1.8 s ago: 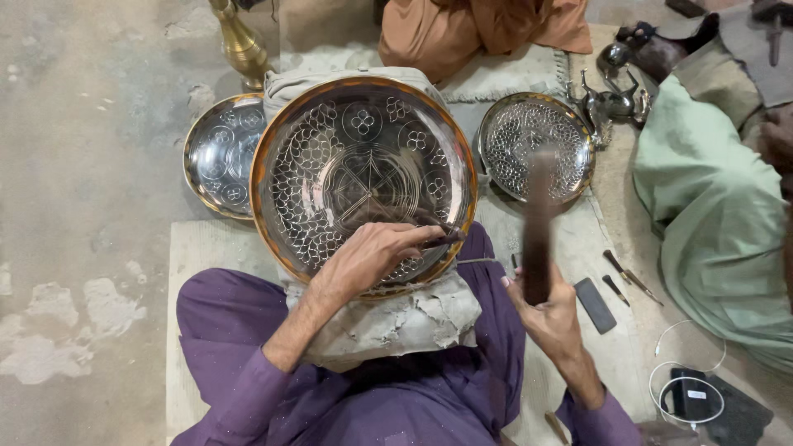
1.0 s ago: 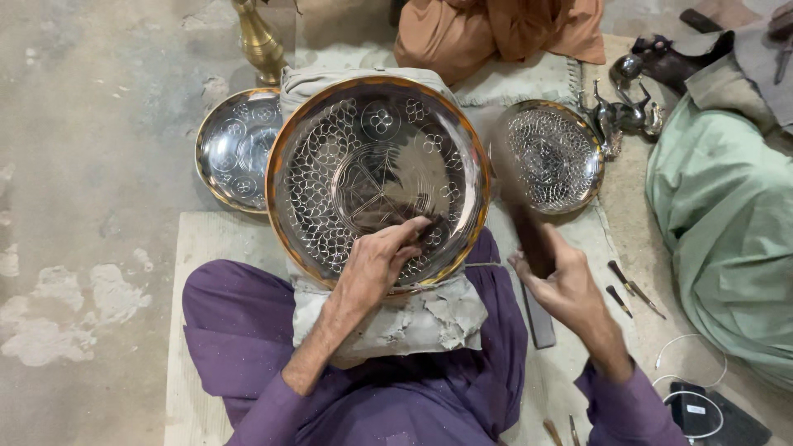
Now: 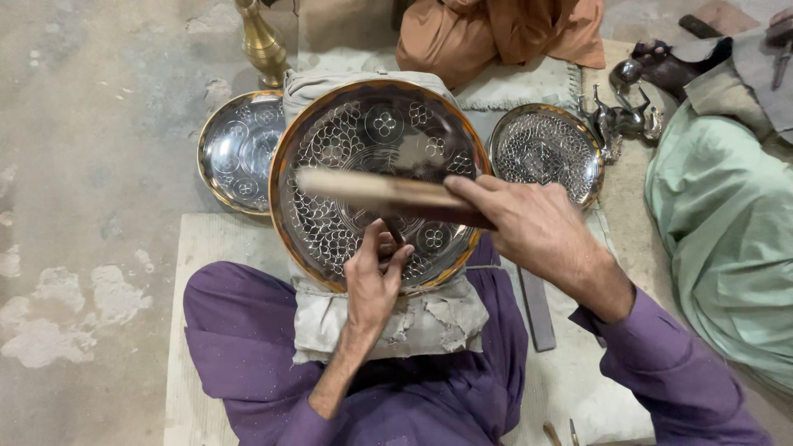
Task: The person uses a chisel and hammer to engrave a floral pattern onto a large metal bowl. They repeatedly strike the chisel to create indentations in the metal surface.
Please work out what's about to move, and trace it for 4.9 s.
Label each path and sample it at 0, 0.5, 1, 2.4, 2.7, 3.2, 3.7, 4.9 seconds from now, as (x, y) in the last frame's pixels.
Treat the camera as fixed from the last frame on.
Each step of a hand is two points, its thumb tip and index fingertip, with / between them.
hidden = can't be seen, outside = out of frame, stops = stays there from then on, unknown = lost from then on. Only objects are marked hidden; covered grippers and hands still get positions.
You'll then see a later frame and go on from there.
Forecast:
wooden mallet stick: (421, 199) (450, 174) (412, 173) (496, 241) (516, 246) (512, 270) (519, 242) (492, 166)
small dark metal chisel: (393, 233) (411, 227) (392, 224) (442, 233) (450, 230) (447, 250) (447, 236) (414, 222)
left hand: (408, 246)/(391, 221) (411, 247)/(404, 215) (407, 243)/(389, 214) (424, 254)/(441, 220) (425, 254)/(446, 221) (422, 255)/(453, 239) (418, 252)/(442, 225) (408, 243)/(410, 211)
right hand: (490, 219)/(450, 179) (510, 224)/(491, 180) (489, 198)/(465, 150) (528, 283)/(524, 246) (518, 294)/(543, 251) (518, 304)/(533, 280) (524, 286)/(543, 253) (507, 224)/(525, 161)

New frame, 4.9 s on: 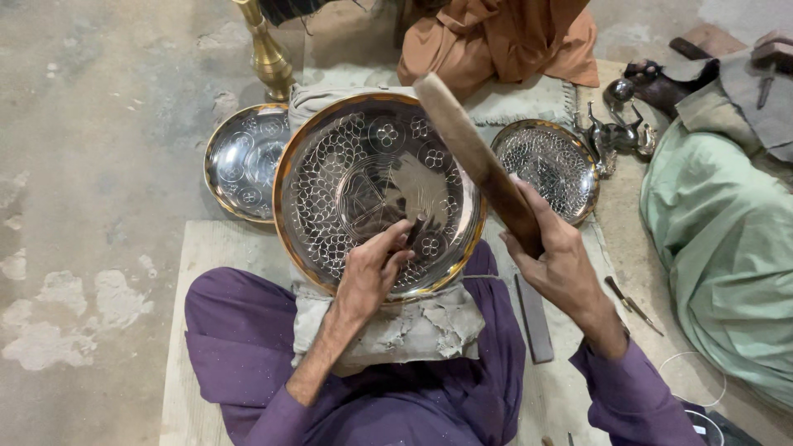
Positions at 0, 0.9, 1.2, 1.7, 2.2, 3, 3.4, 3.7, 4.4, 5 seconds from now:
wooden mallet stick: (489, 177) (452, 208) (453, 204) (449, 219) (464, 229) (437, 197) (416, 170) (433, 172) (531, 217) (519, 243)
small dark metal chisel: (414, 232) (416, 229) (410, 225) (415, 238) (414, 250) (393, 224) (393, 224) (400, 223) (436, 231) (448, 239)
left hand: (407, 252)/(410, 220) (408, 257)/(409, 222) (407, 257)/(409, 222) (409, 260)/(413, 227) (406, 269)/(417, 237) (402, 239)/(391, 212) (405, 242)/(390, 215) (409, 240)/(396, 210) (420, 252)/(437, 219) (426, 256)/(455, 230)
right hand: (504, 234)/(521, 173) (515, 243)/(481, 193) (521, 241)/(486, 191) (516, 250)/(485, 206) (518, 278)/(500, 226) (509, 212)/(470, 171) (477, 203)/(452, 144) (491, 217)/(466, 151) (510, 260)/(528, 222) (515, 282)/(535, 250)

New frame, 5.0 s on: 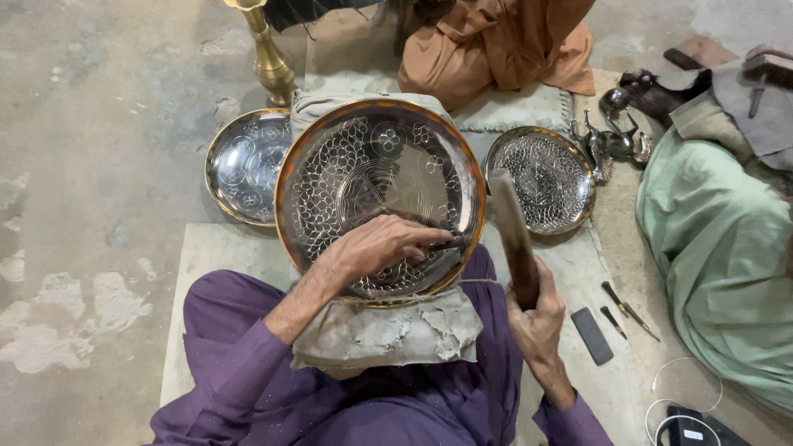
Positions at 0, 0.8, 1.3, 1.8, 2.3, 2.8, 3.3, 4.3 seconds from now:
wooden mallet stick: (517, 248) (511, 237) (479, 206) (446, 201) (446, 214) (505, 223) (531, 258) (509, 189)
small dark metal chisel: (446, 243) (436, 235) (419, 228) (404, 228) (404, 235) (428, 230) (443, 245) (415, 224)
left hand: (425, 260)/(453, 235) (416, 256)/(438, 223) (411, 250)/(415, 217) (404, 250)/(399, 216) (404, 257)/(401, 226) (413, 249)/(426, 215) (416, 255)/(444, 234) (407, 242)/(416, 212)
right hand: (513, 287)/(532, 255) (522, 277)/(536, 235) (535, 242)/(515, 196) (511, 225)/(471, 181) (510, 237)/(481, 199) (503, 267)/(517, 237) (509, 284)/(519, 264) (502, 251)/(524, 205)

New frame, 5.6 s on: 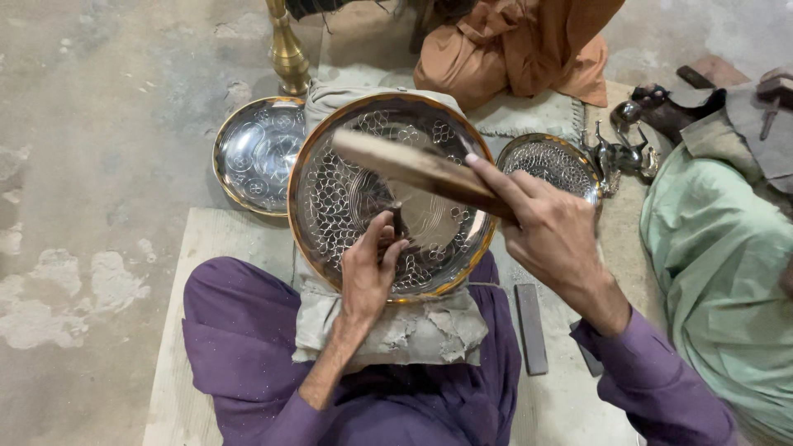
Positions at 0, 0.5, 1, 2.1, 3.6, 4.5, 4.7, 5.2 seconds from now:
wooden mallet stick: (440, 178) (451, 193) (418, 189) (464, 187) (506, 222) (521, 176) (479, 199) (456, 196)
small dark metal chisel: (396, 222) (386, 228) (386, 226) (410, 222) (438, 228) (423, 220) (406, 212) (395, 222)
left hand: (401, 241)/(394, 213) (401, 241)/(387, 220) (401, 239)/(386, 217) (407, 245)/(407, 212) (424, 246)/(442, 217) (414, 241)/(419, 208) (405, 228)/(406, 199) (406, 233)/(395, 213)
right hand: (506, 209)/(478, 154) (504, 209)/(478, 164) (477, 198)/(438, 158) (518, 220)/(500, 174) (521, 259)/(529, 231) (516, 229)/(524, 204) (527, 219)/(515, 190) (502, 200)/(471, 169)

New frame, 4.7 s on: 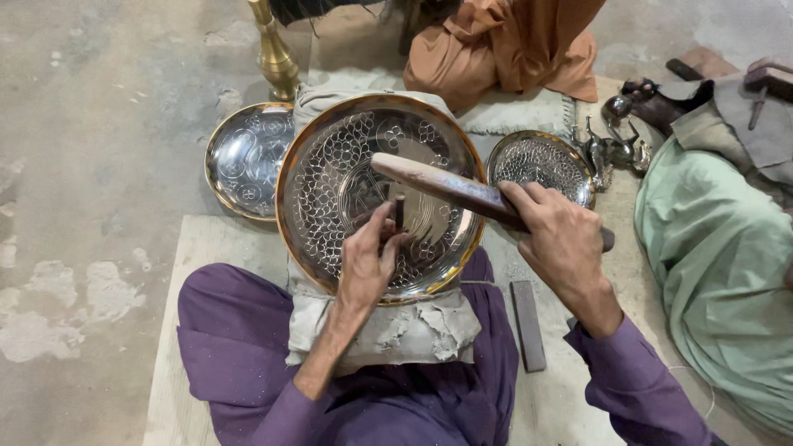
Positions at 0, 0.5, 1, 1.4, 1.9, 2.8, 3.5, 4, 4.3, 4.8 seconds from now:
wooden mallet stick: (471, 197) (447, 195) (448, 192) (473, 172) (494, 215) (514, 250) (498, 269) (486, 227) (466, 190) (475, 202)
small dark metal chisel: (399, 213) (389, 224) (397, 217) (417, 220) (434, 229) (443, 238) (451, 244) (381, 220) (384, 220) (389, 218)
left hand: (398, 229)/(398, 200) (401, 234)/(389, 215) (399, 235)/(392, 205) (412, 243)/(414, 208) (414, 247)/(436, 217) (420, 254)/(449, 230) (415, 245)/(447, 232) (388, 233)/(382, 208) (391, 240)/(380, 210) (396, 237)/(388, 205)
right hand: (519, 216)/(506, 188) (493, 197)/(460, 167) (496, 213)/(473, 177) (508, 214)/(512, 174) (521, 248)/(520, 225) (506, 297)/(526, 260) (495, 305)/(512, 269) (493, 275)/(512, 230) (507, 236)/(502, 180) (511, 225)/(488, 178)

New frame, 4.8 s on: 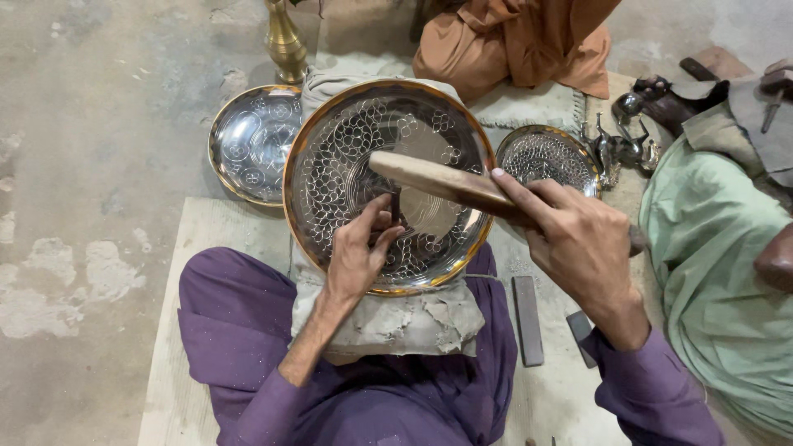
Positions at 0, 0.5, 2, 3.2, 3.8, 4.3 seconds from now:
wooden mallet stick: (483, 196) (482, 197) (495, 180) (498, 188) (489, 255) (515, 230)
small dark metal chisel: (394, 208) (403, 207) (378, 204) (417, 210) (433, 239) (410, 208)
left hand: (400, 228)/(393, 195) (397, 228)/(402, 194) (392, 225)/(380, 190) (404, 230)/(418, 200) (411, 249)/(440, 228) (403, 230)/(415, 192)
right hand: (519, 220)/(498, 171) (522, 220)/(505, 174) (523, 240)/(538, 184) (507, 248)/(514, 187) (497, 281)/(513, 261) (510, 276)/(530, 239)

